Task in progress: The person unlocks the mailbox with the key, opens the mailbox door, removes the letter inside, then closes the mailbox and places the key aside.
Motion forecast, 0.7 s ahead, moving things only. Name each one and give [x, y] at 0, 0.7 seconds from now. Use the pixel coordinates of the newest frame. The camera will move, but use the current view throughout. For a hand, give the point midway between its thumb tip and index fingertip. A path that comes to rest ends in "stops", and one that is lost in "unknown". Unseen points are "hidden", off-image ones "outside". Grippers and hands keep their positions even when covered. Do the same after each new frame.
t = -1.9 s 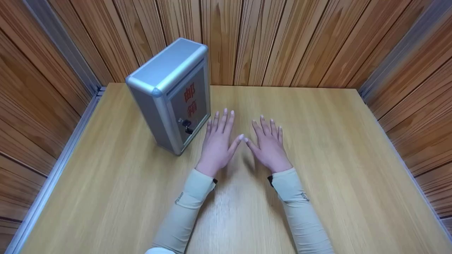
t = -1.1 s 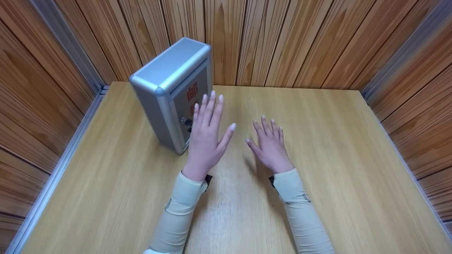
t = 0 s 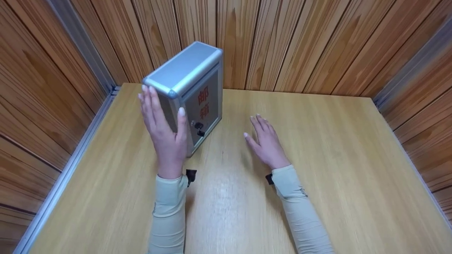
right hand: [251, 126] [243, 109]

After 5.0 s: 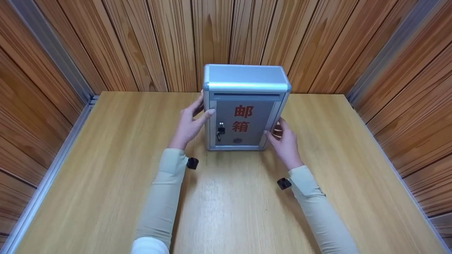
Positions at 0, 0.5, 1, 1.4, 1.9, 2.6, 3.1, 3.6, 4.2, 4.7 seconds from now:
left hand: [211, 101] [216, 102] [217, 102] [216, 103] [216, 102] [215, 100] [212, 84] [215, 78] stops
right hand: [273, 124] [278, 125] [278, 125] [277, 126] [277, 126] [278, 130] [233, 136] [226, 134] stops

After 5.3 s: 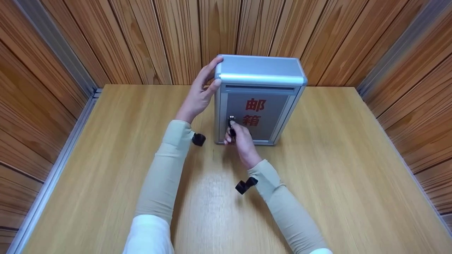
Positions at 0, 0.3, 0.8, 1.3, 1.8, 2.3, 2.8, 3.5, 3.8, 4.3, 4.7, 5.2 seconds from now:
black-headed keys: [232, 127] [232, 125] [231, 124] [232, 122] [232, 122] [233, 125] [239, 136] [261, 153] [268, 156] hidden hidden hidden
right hand: [234, 129] [230, 129] [233, 129] [232, 129] [234, 131] [235, 134] [241, 145] [261, 162] [270, 165] [293, 168] [302, 165] [324, 151]

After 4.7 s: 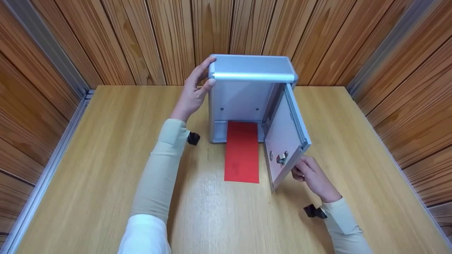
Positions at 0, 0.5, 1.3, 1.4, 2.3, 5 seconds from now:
right hand: [295, 163] [315, 148] [326, 142] [327, 140] [343, 139] unknown

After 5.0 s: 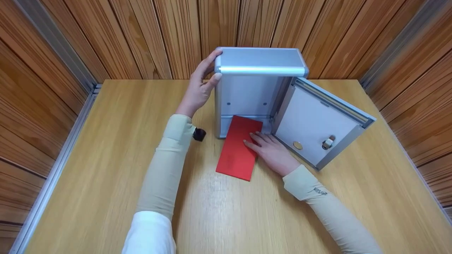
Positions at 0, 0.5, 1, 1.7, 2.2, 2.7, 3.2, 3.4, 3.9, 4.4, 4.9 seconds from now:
red envelope: hidden hidden hidden [240, 170] [254, 174] [253, 171] [249, 170] stops

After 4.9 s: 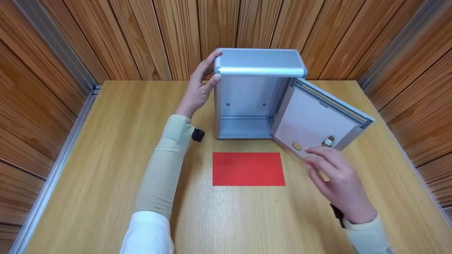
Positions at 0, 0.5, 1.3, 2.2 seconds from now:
right hand: [306, 164] [373, 143] [375, 120] [324, 138]

